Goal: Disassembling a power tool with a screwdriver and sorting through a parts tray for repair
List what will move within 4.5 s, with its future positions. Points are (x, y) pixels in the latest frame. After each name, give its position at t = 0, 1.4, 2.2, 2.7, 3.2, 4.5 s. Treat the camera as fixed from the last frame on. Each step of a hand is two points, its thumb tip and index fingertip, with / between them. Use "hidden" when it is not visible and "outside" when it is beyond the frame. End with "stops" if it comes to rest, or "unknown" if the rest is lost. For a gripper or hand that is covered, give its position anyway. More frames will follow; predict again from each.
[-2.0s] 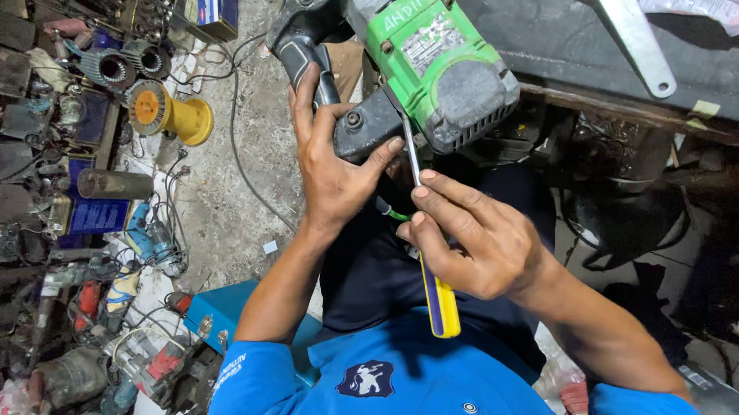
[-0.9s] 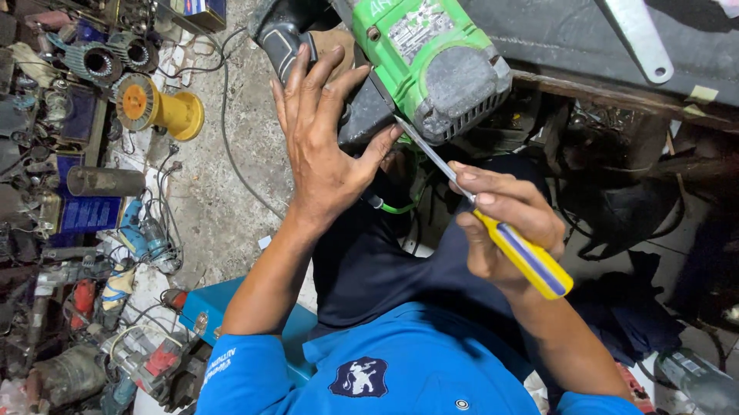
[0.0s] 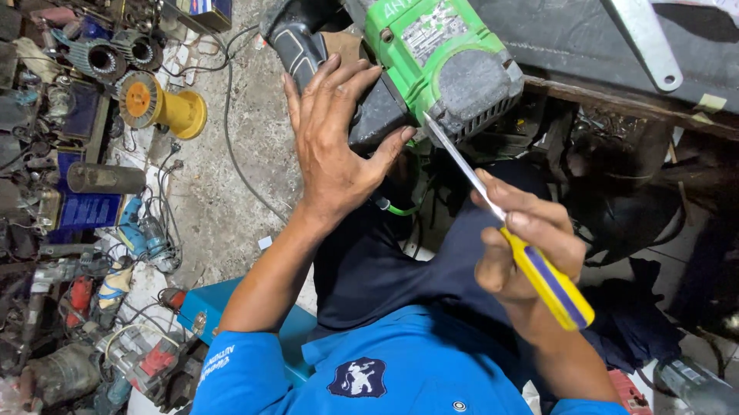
yellow and blue screwdriver: (508, 225) (504, 213) (500, 217) (484, 232) (475, 237) hidden
left hand: (414, 133)/(380, 74) (417, 131)/(383, 73) (415, 134)/(385, 75) (404, 139)/(388, 79) (410, 138)/(386, 79) (350, 127)/(380, 103)
right hand: (487, 234)/(517, 220) (489, 221)/(522, 200) (479, 222)/(514, 202) (462, 238)/(490, 225) (456, 251)/(481, 238) outside

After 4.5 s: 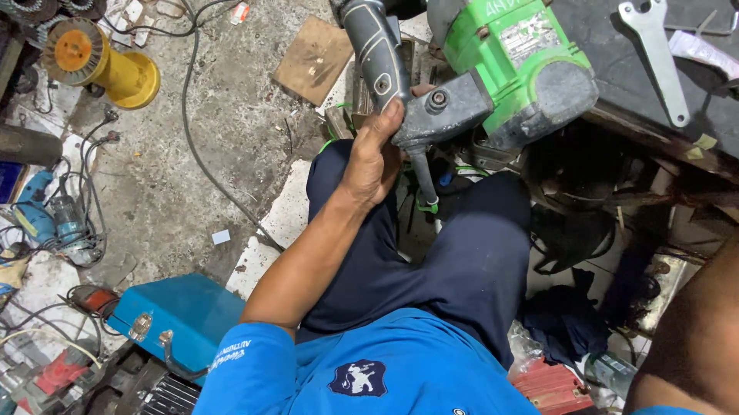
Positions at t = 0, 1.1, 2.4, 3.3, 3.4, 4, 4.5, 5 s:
yellow and blue screwdriver: hidden (402, 233) (435, 207) (429, 214) (430, 216) (459, 220) (650, 151) (734, 100)
left hand: (399, 104)/(423, 86) (375, 181)/(389, 209) (363, 132)/(384, 137) (336, 141)/(364, 176) (339, 143)/(362, 182) (396, 156)/(402, 188) (404, 140)/(395, 67) (396, 10)/(417, 17)
right hand: (708, 206)/(737, 191) (428, 257)/(434, 275) (535, 257)/(558, 262) (463, 235)/(461, 226) (455, 236)/(456, 230) (457, 230)/(456, 225) (637, 183)/(624, 175) outside

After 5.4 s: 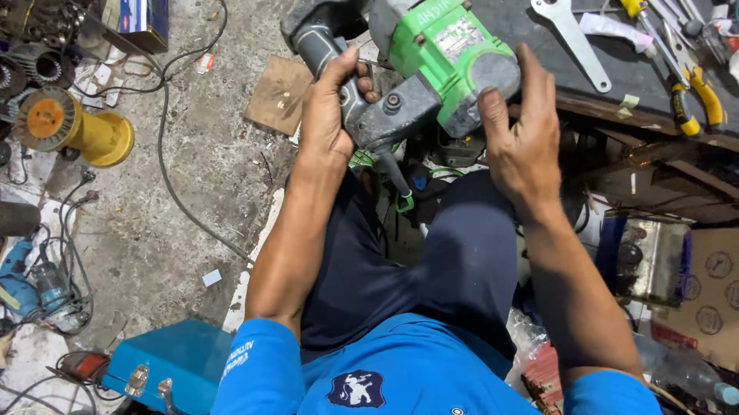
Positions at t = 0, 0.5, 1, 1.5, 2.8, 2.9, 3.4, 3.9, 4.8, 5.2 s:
left hand: (350, 54)/(354, 60) (378, 133)/(374, 126) (386, 152)/(386, 166) (420, 180)/(410, 174) (458, 228)/(442, 215) (458, 229)/(444, 214) (451, 242)/(436, 220) (448, 238)/(439, 217) (466, 235)/(447, 214) (458, 235)/(444, 214)
right hand: (486, 90)/(521, 49) (475, 155)/(516, 118) (475, 167)/(511, 132) (487, 159)/(488, 139) (507, 172)/(489, 147) (509, 173)/(490, 147) (501, 172)/(480, 145) (498, 186)/(475, 151) (490, 208)/(481, 167) (490, 209)/(481, 170)

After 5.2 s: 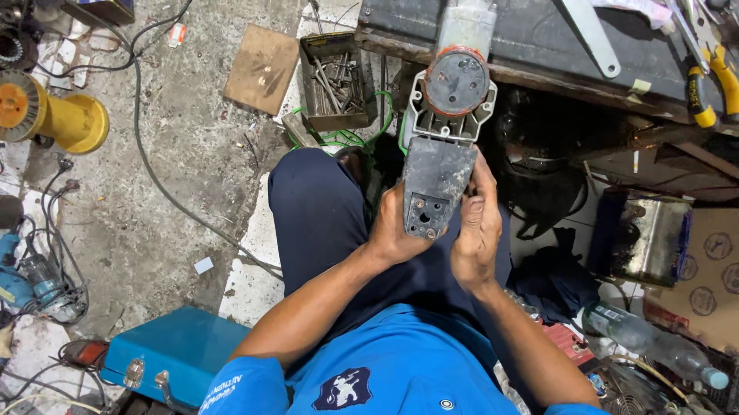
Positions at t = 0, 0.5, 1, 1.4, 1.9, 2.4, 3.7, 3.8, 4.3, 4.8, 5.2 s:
left hand: (448, 221)/(433, 200) (462, 202)/(426, 175) (471, 206)/(439, 168) (429, 143)/(416, 94) (333, 71)/(345, 77) (338, 76)/(346, 74) (433, 154)/(397, 114) (428, 150)/(406, 122) (437, 171)/(419, 138) (408, 168)/(399, 141) (409, 173)/(400, 145)
right hand: (478, 196)/(471, 152) (487, 205)/(480, 162) (403, 233)/(424, 195) (377, 210)/(422, 153) (356, 182)/(391, 109) (348, 189)/(378, 128) (405, 207)/(420, 180) (422, 205)/(435, 180) (474, 203)/(483, 185) (516, 178)/(504, 182) (500, 167)/(489, 173)

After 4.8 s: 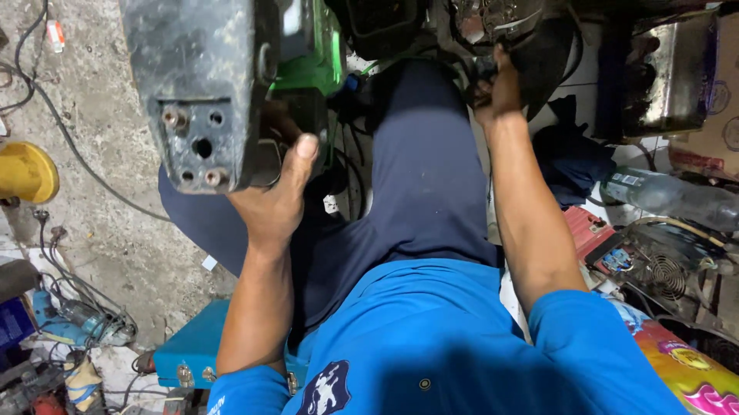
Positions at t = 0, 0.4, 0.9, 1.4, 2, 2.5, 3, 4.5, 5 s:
metal tin of screws: (497, 17) (497, 17) (497, 17) (497, 17) (497, 17) (497, 17) (497, 17) (492, 42) (500, 13)
left hand: (303, 141)/(270, 115) (310, 144)/(280, 114) (317, 147)/(291, 123) (321, 155)/(303, 131) (329, 163)/(324, 156) (318, 150)/(287, 135) (325, 146)/(295, 130) (328, 130)/(287, 100) (333, 138)/(314, 111)
right hand: (503, 49)/(491, 58) (479, 41)/(472, 50) (474, 67)/(471, 63) (497, 61)/(504, 71) (449, 17)/(454, 5) (425, 38)/(428, 41) (430, 34)/(422, 44) (541, 83)/(546, 90) (540, 13)/(552, 2)

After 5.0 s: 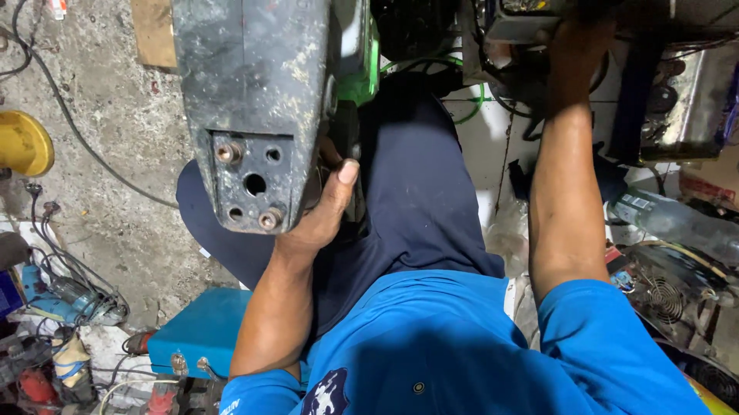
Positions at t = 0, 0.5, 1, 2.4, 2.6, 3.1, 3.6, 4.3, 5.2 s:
green plastic tray of nuts and bolts: (416, 28) (416, 28) (421, 22) (501, 176) (495, 189) (490, 201) (487, 200) (483, 207) (480, 202)
left hand: (344, 167)/(326, 141) (348, 174)/(336, 149) (347, 179)/(332, 168) (439, 208)/(416, 165) (420, 172)/(428, 139) (425, 159)/(443, 143) (428, 168)/(447, 145) (430, 176)/(448, 156) (431, 170)/(443, 160)
right hand: (568, 19)/(583, 8) (424, 55)/(424, 54) (446, 49)/(436, 55) (512, 228)/(528, 212) (511, 230)/(521, 216) (540, 236)/(535, 208) (460, 251)/(444, 213) (466, 205)/(454, 183) (553, 217)/(527, 216)

